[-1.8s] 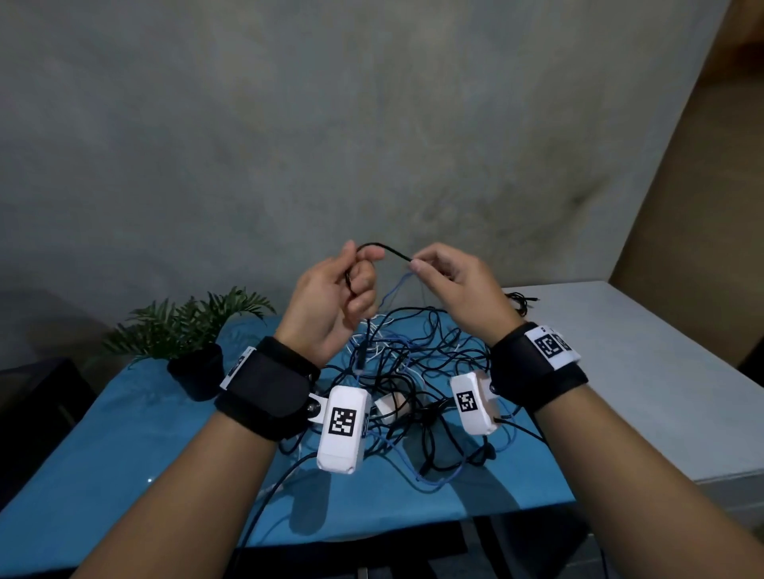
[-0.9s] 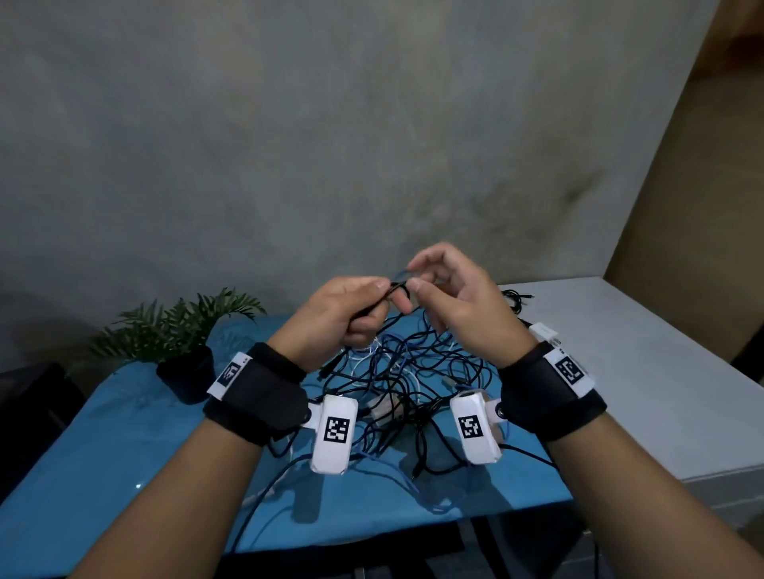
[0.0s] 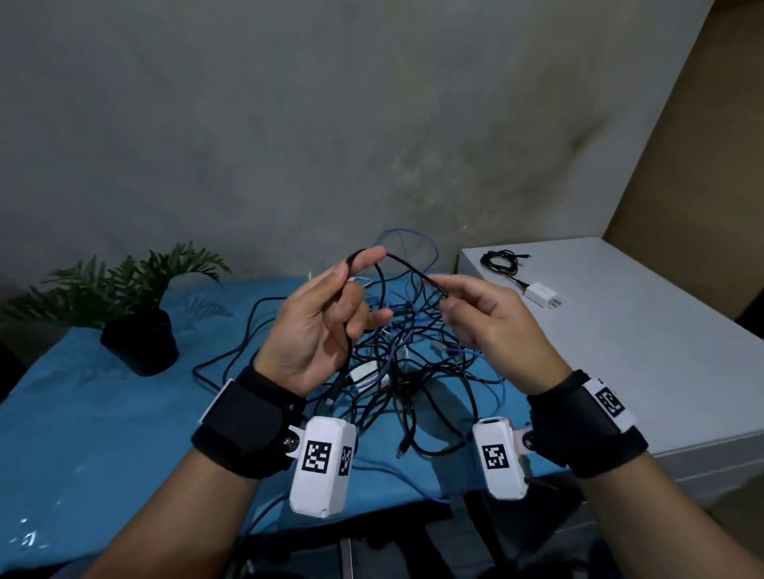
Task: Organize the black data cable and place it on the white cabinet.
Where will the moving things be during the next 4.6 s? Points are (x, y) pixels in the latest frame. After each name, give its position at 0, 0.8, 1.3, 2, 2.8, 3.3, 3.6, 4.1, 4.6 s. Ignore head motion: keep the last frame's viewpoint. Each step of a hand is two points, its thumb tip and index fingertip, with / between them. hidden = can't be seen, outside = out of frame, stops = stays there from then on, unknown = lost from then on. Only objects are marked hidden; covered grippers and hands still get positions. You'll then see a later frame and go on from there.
black data cable: (400, 260) (375, 238) (385, 233) (381, 191) (387, 241) (400, 277) (363, 234) (346, 223) (387, 184)
left hand: (349, 264)/(386, 254) (344, 258)/(361, 271) (357, 253)/(379, 269) (329, 215)/(352, 225) (394, 268)/(410, 247) (393, 258)/(376, 296) (323, 204)/(350, 228) (301, 192)/(353, 186) (332, 224)/(365, 225)
right hand: (449, 298)/(426, 278) (418, 293)/(410, 271) (434, 305)/(421, 282) (449, 261)/(450, 223) (407, 318)/(411, 297) (415, 269)/(414, 276) (408, 273)/(401, 296) (410, 302)/(416, 320) (436, 232)/(421, 219)

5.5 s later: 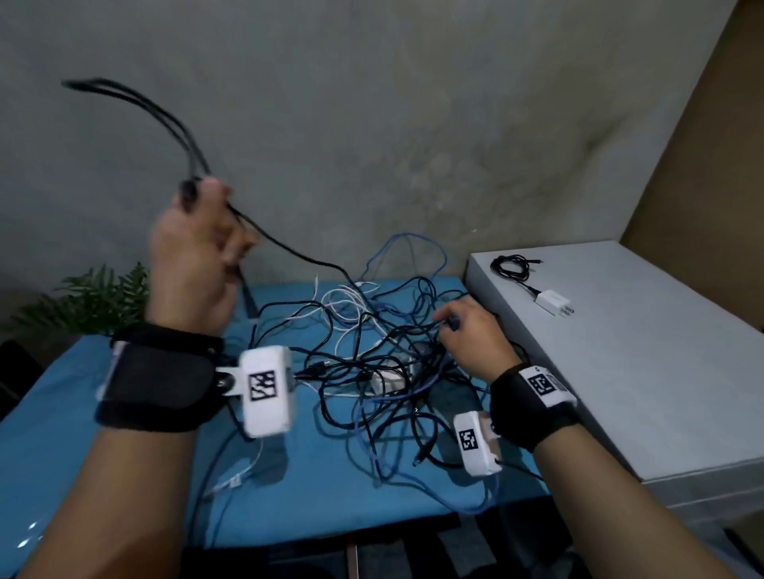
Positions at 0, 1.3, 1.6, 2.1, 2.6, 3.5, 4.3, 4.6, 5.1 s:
black data cable: (195, 161) (357, 272) (356, 255) (334, 218) (408, 239) (394, 274) (355, 289) (373, 260) (396, 274)
left hand: (219, 183)/(227, 200) (388, 299)/(383, 286) (375, 263)/(378, 280) (349, 225)/(366, 245) (345, 261)/(354, 297) (382, 260)/(389, 297) (334, 235)/(367, 234) (387, 267)/(387, 265) (375, 253)/(385, 283)
right hand: (442, 324)/(433, 320) (402, 258)/(381, 262) (399, 264)/(403, 215) (369, 313)/(364, 280) (460, 271)/(464, 272) (410, 259)/(387, 266) (378, 325)/(363, 307) (390, 327)/(385, 334) (434, 262)/(432, 275)

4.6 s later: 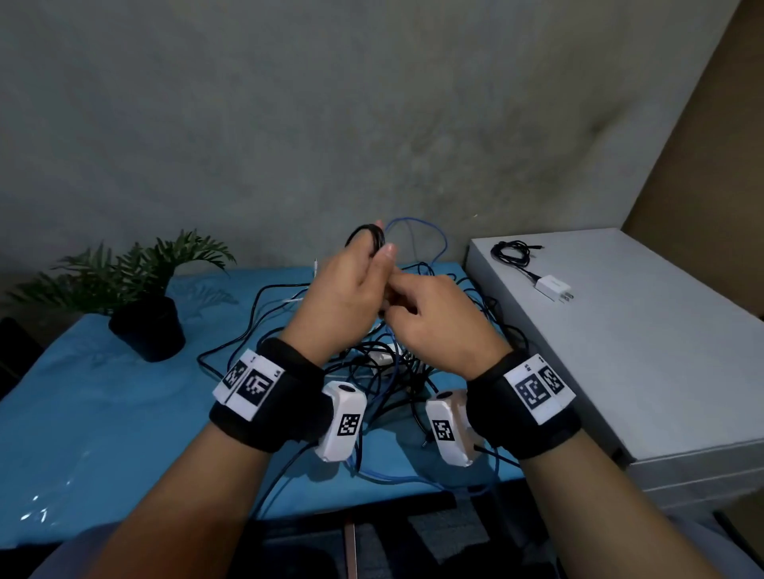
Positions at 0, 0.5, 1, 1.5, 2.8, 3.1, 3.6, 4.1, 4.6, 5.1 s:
black data cable: (374, 239) (396, 252) (337, 232) (402, 266) (405, 256) (335, 239) (390, 278) (408, 266) (409, 280) (399, 272)
left hand: (387, 245)/(387, 245) (375, 229)/(386, 260) (347, 222)/(361, 214) (386, 248)/(391, 282) (373, 221)/(407, 240) (326, 192)/(358, 206) (409, 270)/(415, 317) (382, 223)/(421, 235) (375, 216)/(381, 253) (374, 247)/(378, 272)
right hand: (390, 306)/(384, 313) (435, 240)/(433, 253) (386, 311)/(371, 320) (430, 237)/(435, 254) (425, 221)/(419, 251) (368, 298)/(364, 306) (443, 255)/(438, 267) (414, 220)/(389, 223) (408, 223)/(405, 257) (414, 241)/(427, 266)

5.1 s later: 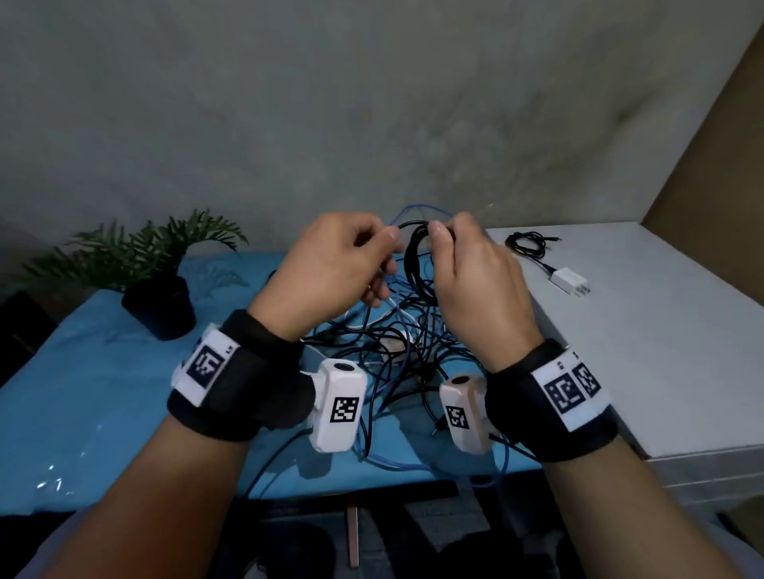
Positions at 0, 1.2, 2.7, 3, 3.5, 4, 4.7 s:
black data cable: (418, 257) (392, 254) (420, 221) (403, 236) (397, 230) (417, 228) (402, 248)
left hand: (393, 230)/(396, 256) (413, 240)/(351, 283) (396, 180)/(400, 192) (397, 195)/(401, 209) (383, 195)/(388, 200) (388, 190)/(385, 188) (379, 204)/(367, 231)
right hand: (435, 224)/(446, 251) (410, 222)/(417, 260) (413, 226)/(409, 221) (425, 226)/(423, 215) (437, 233)/(405, 222) (390, 263)/(393, 254) (455, 244)/(428, 245)

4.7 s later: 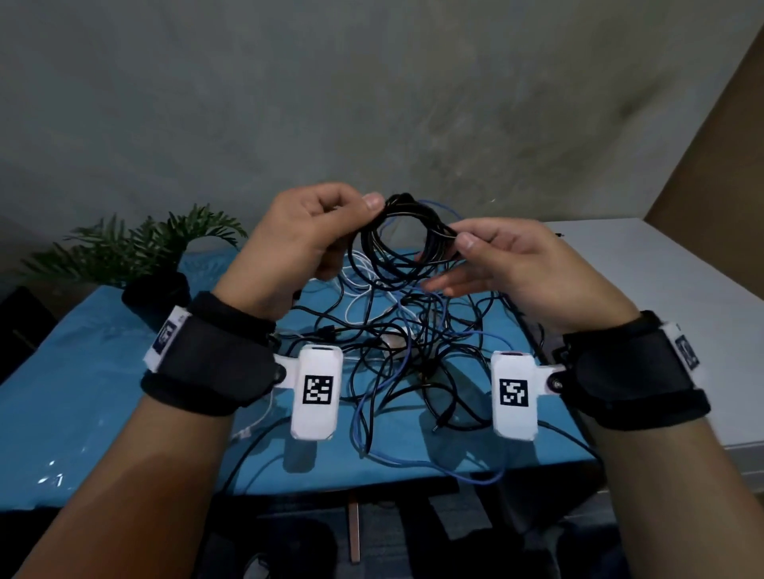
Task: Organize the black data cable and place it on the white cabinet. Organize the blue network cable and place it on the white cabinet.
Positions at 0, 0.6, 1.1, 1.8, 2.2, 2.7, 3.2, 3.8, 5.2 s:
black data cable: (403, 241) (416, 255) (548, 240) (591, 295) (595, 282) stops
blue network cable: (405, 356) (405, 356) (405, 356) (405, 356) (405, 356) (405, 356) (405, 356) (394, 365) (310, 216)
left hand: (380, 198)/(368, 226) (395, 233)/(396, 263) (414, 283)/(415, 296) (422, 283)/(421, 298) (425, 285)/(422, 297) (419, 280)/(419, 294) (403, 311)/(379, 323) (384, 380)/(369, 378) (290, 158)/(355, 182)
right hand: (457, 239)/(429, 241) (453, 241)/(440, 237) (578, 249)/(569, 245) (612, 310)/(606, 312) (616, 268)/(611, 296) (596, 272)/(614, 285) (404, 331)/(411, 346) (388, 319)/(392, 330) (345, 306)/(348, 341)

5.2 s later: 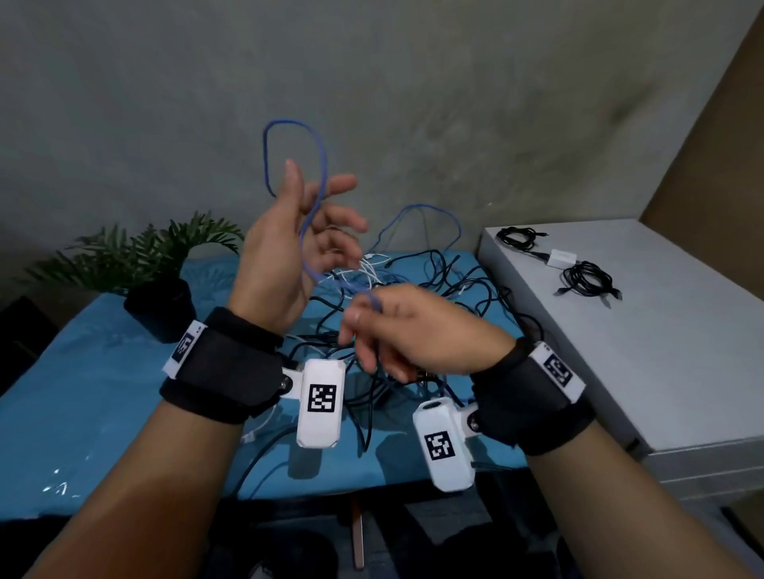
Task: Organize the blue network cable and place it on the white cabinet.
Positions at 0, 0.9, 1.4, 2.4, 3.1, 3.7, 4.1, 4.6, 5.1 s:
blue network cable: (313, 221) (402, 212) (455, 199) (362, 290) (399, 213) (388, 286) (380, 224) (367, 216) (383, 240)
left hand: (292, 165)/(356, 187) (314, 170)/(361, 186) (371, 222)/(382, 268) (359, 205)/(390, 207) (382, 211)/(439, 209) (394, 264)/(402, 288) (346, 188)/(383, 200) (381, 227)/(382, 234) (369, 227)/(381, 258)
right hand: (348, 309)/(351, 343) (365, 291)/(365, 310) (440, 217)/(423, 267) (366, 308)/(404, 335) (426, 210)/(404, 229) (397, 276)/(401, 305) (427, 227)/(426, 273) (376, 304)/(390, 326) (437, 222)/(429, 269)

